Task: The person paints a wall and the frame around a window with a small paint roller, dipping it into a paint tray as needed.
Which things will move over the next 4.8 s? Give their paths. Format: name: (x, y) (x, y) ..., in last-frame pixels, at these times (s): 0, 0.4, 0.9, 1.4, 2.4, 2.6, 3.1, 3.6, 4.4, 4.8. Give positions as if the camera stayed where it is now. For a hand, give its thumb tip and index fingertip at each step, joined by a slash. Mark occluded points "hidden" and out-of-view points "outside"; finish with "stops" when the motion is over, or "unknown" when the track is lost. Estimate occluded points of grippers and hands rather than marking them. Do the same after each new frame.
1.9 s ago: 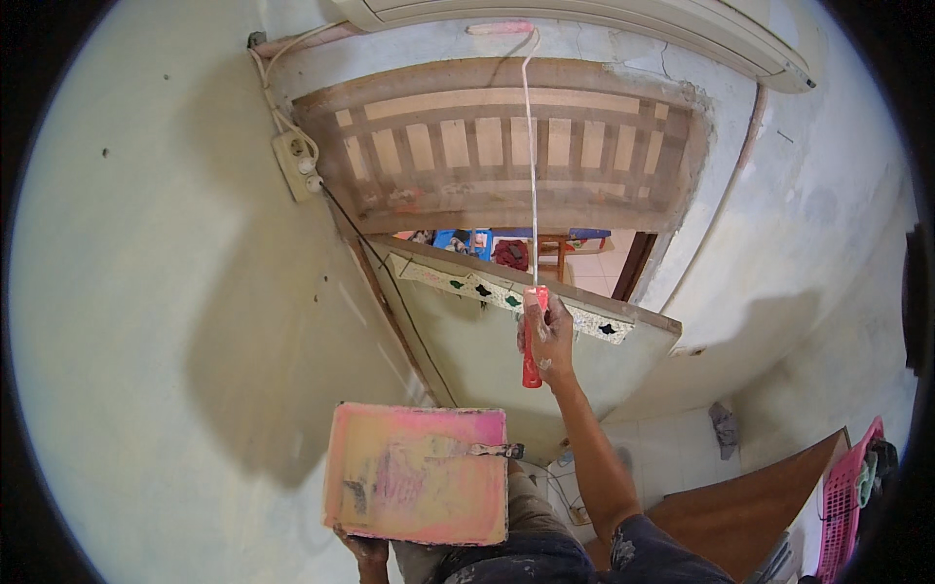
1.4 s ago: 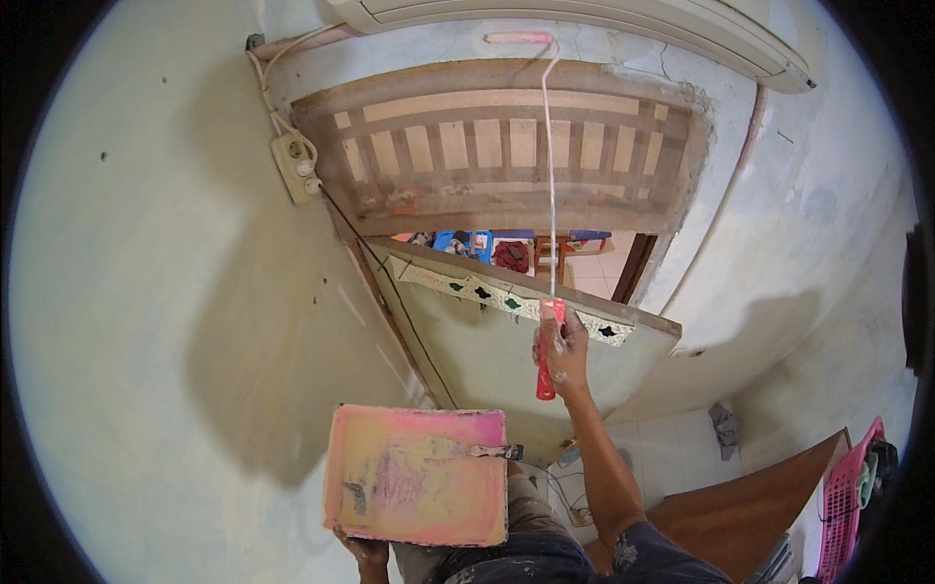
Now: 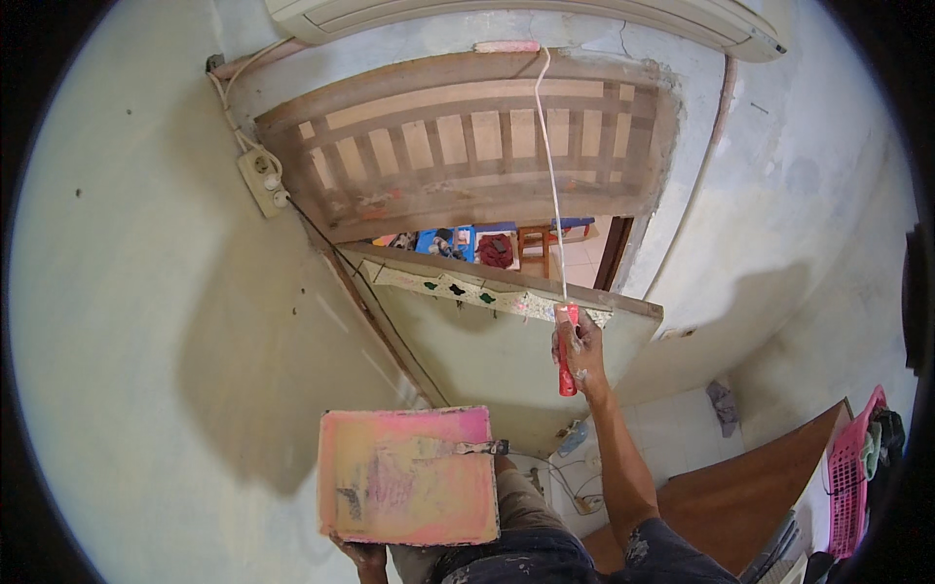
small paint roller with red handle: (557, 219) (522, 212) (481, 213) (442, 205) (416, 218) (396, 219) (375, 233) (344, 218) (353, 245) (429, 239)
right hand: (561, 310)/(555, 316) (528, 309)/(526, 315) (488, 306)/(487, 311) (444, 297)/(450, 303) (416, 310)/(422, 314) (399, 309)/(405, 313) (376, 322)/(384, 325) (349, 305)/(359, 308) (361, 325)/(372, 328) (435, 333)/(436, 340)

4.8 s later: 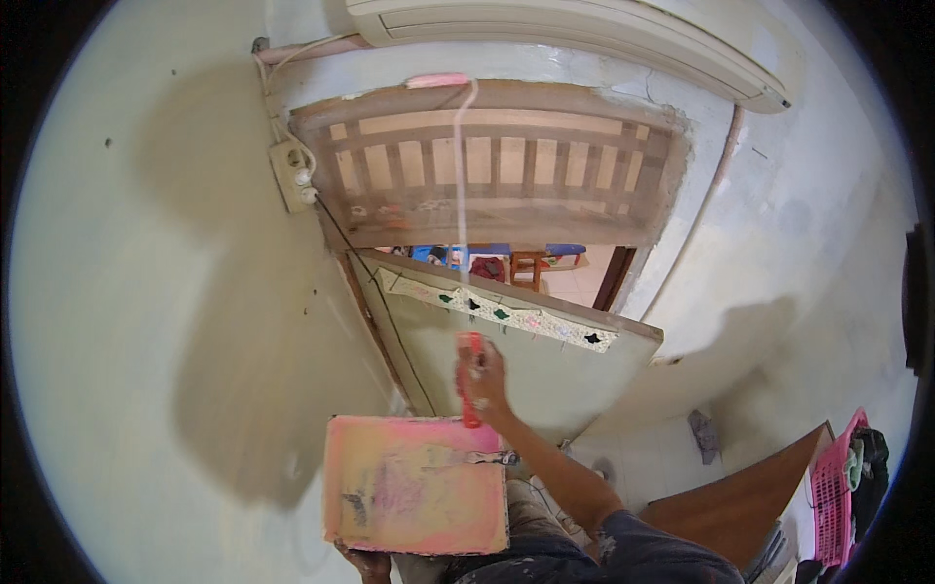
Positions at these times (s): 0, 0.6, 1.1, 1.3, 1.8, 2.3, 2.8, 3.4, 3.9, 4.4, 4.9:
small paint roller with red handle: (463, 251) (619, 238) (612, 223) (613, 230) (584, 362) (694, 345) (727, 358) (644, 364) (595, 392) (621, 386) (617, 375)
pink paint tray with brush: (416, 485) (430, 481) (444, 473) (454, 469) (457, 473) (480, 422) (518, 305) (523, 292) stops
left hand: (335, 535)/(347, 509) (340, 531)/(357, 502) (347, 516)/(364, 487) (359, 504)/(377, 480) (363, 503)/(379, 484) (367, 446)/(388, 427) (420, 324)/(439, 318) (437, 297)/(455, 286) (435, 294)/(451, 293) (445, 312)/(462, 321) (316, 150)/(300, 141)
right hand: (463, 341)/(461, 348) (620, 316)/(609, 325) (614, 303)/(606, 315) (611, 316)/(604, 329) (588, 467)/(598, 462) (636, 471)/(647, 464) (638, 486)/(648, 492) (596, 499)/(607, 498) (601, 501)/(612, 498) (664, 476)/(672, 461) (672, 471)/(676, 464)

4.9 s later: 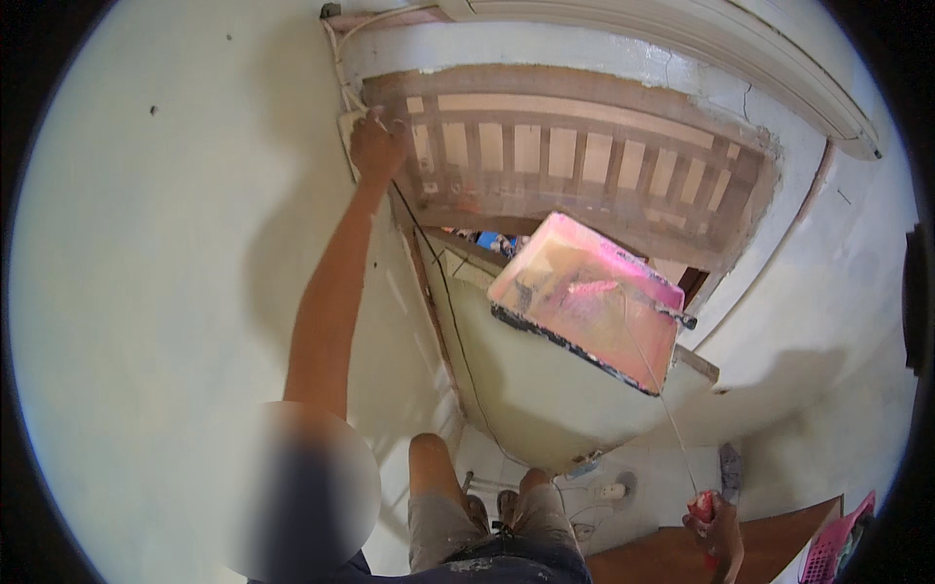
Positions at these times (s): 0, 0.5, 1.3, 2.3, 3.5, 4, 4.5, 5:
small paint roller with red handle: (666, 404) (655, 393) (660, 412) (658, 416) (610, 443) (609, 453) (629, 470) (622, 491)
pink paint tray with brush: (590, 299) (590, 299) (590, 299) (553, 331) (518, 408) (520, 412) (529, 409) (554, 428)
left hand: (396, 121)/(380, 110) (388, 66)/(374, 46) (501, 379)/(506, 370) (478, 347)/(488, 342) (452, 396)/(467, 390) (450, 410)/(463, 407) (458, 402)/(465, 401) (485, 403)/(488, 401)
right hand: (690, 516)/(696, 509) (690, 513)/(693, 512) (682, 523)/(689, 512) (702, 525)/(717, 513) (660, 520)/(673, 505) (674, 527)/(681, 517) (696, 577)/(712, 552) outside/(672, 583)

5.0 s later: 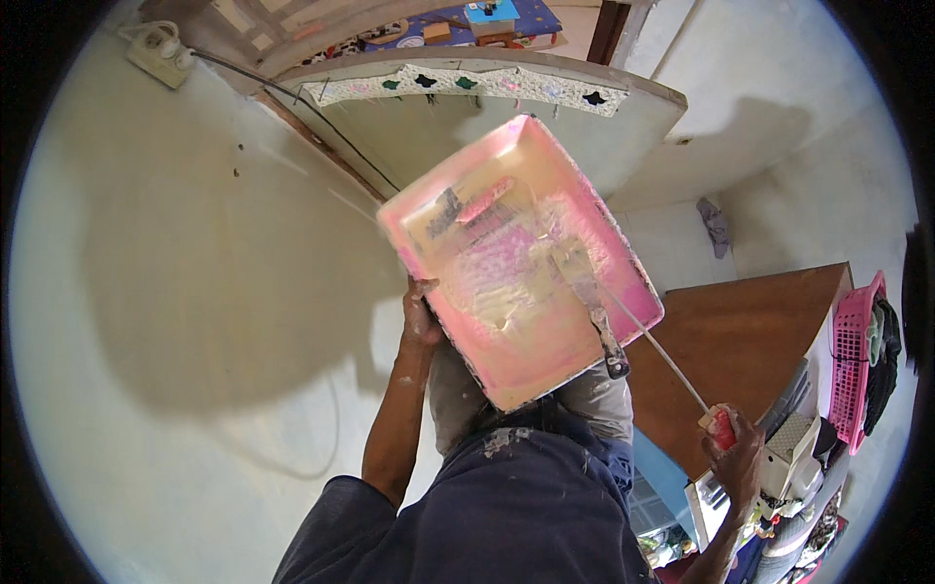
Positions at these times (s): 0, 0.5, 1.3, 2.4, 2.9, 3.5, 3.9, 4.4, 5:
small paint roller with red handle: (628, 314) (616, 283) (620, 326) (689, 2) outside outside outside outside (701, 14)
pink paint tray with brush: (517, 260) (487, 261) (484, 268) (481, 314) stops
left hand: (426, 280)/(429, 272) (398, 293)/(408, 286) (406, 310)/(413, 290) (414, 368)/(416, 329) stops
right hand: (707, 435)/(720, 414) (716, 389)/(724, 369) (698, 414)/(705, 401) (708, 152)/(712, 149) (683, 105)/(687, 107) (667, 88)/(675, 89) (689, 129)/(696, 126) (705, 101)/(710, 103) (711, 128)/(715, 129)

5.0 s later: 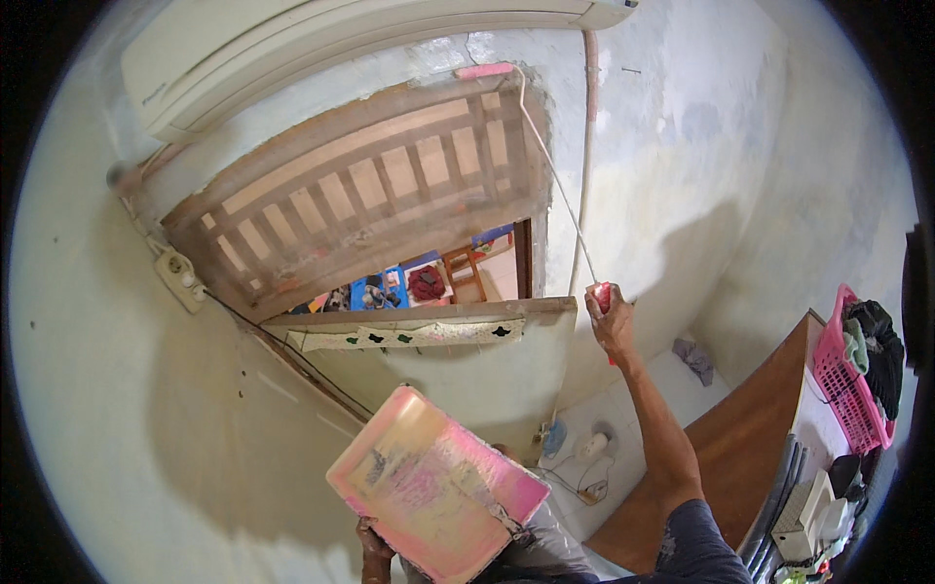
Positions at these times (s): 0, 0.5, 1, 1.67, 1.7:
small paint roller with red handle: (565, 200) (585, 176) (587, 188) (604, 187) (606, 186)
right hand: (593, 294)/(600, 292) (606, 261)/(614, 263) (608, 272)/(617, 272) (621, 271)/(628, 270) (623, 268)/(630, 267)

